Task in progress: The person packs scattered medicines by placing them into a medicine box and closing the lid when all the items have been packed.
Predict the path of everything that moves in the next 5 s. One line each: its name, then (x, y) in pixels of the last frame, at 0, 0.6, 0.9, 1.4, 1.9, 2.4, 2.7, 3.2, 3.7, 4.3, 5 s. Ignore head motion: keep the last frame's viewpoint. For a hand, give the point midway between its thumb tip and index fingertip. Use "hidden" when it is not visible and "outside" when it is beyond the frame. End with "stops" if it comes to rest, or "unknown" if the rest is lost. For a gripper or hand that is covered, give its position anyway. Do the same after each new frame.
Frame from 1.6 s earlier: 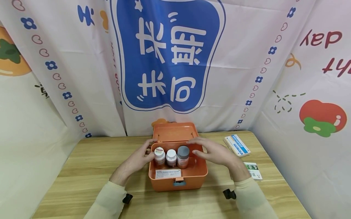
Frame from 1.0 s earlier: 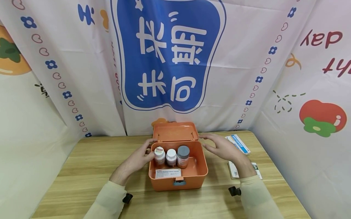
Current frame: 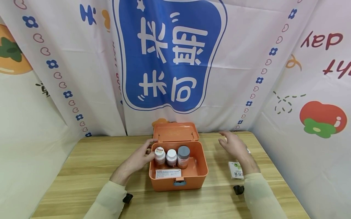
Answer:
blue and white medicine carton: (237, 146) (236, 146) (235, 146) (235, 145) (235, 145) (234, 144) (233, 143) (232, 140) (228, 136) (222, 132) (212, 131)
right hand: (214, 135) (220, 136) (224, 138) (227, 141) (228, 142) (227, 141) (226, 141) (224, 139) (221, 135) (215, 133) (206, 133)

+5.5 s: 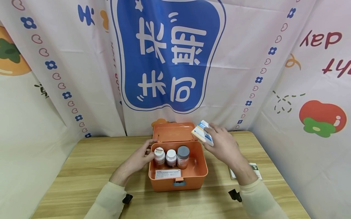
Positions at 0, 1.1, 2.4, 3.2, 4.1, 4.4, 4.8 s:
blue and white medicine carton: (205, 134) (191, 142) (179, 159) (172, 167) (169, 171) stops
right hand: (199, 135) (185, 144) (172, 163) (165, 169) (159, 169) (162, 166) (171, 160)

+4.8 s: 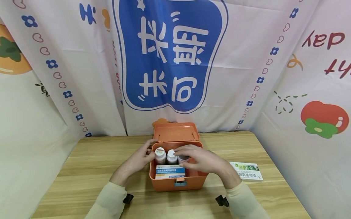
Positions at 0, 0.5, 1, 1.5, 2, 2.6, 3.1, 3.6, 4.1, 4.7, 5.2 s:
green and white medicine carton: (246, 171) (246, 171) (246, 171) (246, 171) (246, 171) (246, 171) (246, 171) (243, 170) (239, 165) (232, 159) (229, 157)
right hand: (172, 160) (184, 154) (195, 148) (205, 146) (210, 150) (216, 158) (223, 163) (225, 165) (220, 161) (214, 154) (212, 150)

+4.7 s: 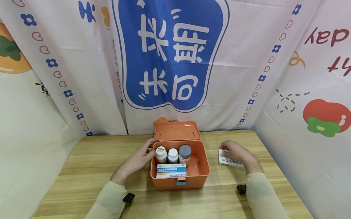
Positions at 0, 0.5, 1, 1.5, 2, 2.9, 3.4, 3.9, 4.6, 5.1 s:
green and white medicine carton: (233, 158) (230, 156) (230, 156) (230, 155) (229, 152) (224, 143) (219, 139) (215, 137) (210, 135) (201, 139)
right hand: (215, 153) (213, 149) (216, 151) (217, 154) (217, 150) (212, 142) (207, 138) (204, 136) (199, 134) (190, 138)

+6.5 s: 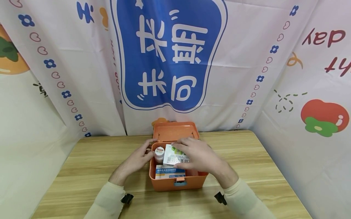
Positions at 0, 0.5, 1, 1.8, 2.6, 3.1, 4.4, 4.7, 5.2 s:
green and white medicine carton: (179, 156) (173, 162) (170, 166) (171, 170) stops
left hand: (152, 146) (152, 146) (152, 146) (152, 145) (152, 144) (150, 139) (149, 134) (149, 133) (149, 131)
right hand: (168, 156) (162, 163) (158, 166) (170, 151) (186, 137) (193, 133) stops

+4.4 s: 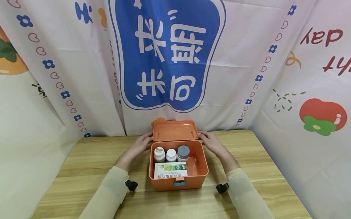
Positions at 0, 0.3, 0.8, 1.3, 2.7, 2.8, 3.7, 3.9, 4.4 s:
orange medicine box lid: (175, 131) (176, 130) (176, 128) (176, 124) (176, 122) (176, 122) (177, 125) stops
left hand: (149, 134) (148, 133) (149, 131) (148, 128) (145, 125) (145, 124) (146, 126) (146, 127) (148, 130)
right hand: (192, 133) (191, 132) (192, 130) (193, 128) (197, 123) (197, 123) (197, 126) stops

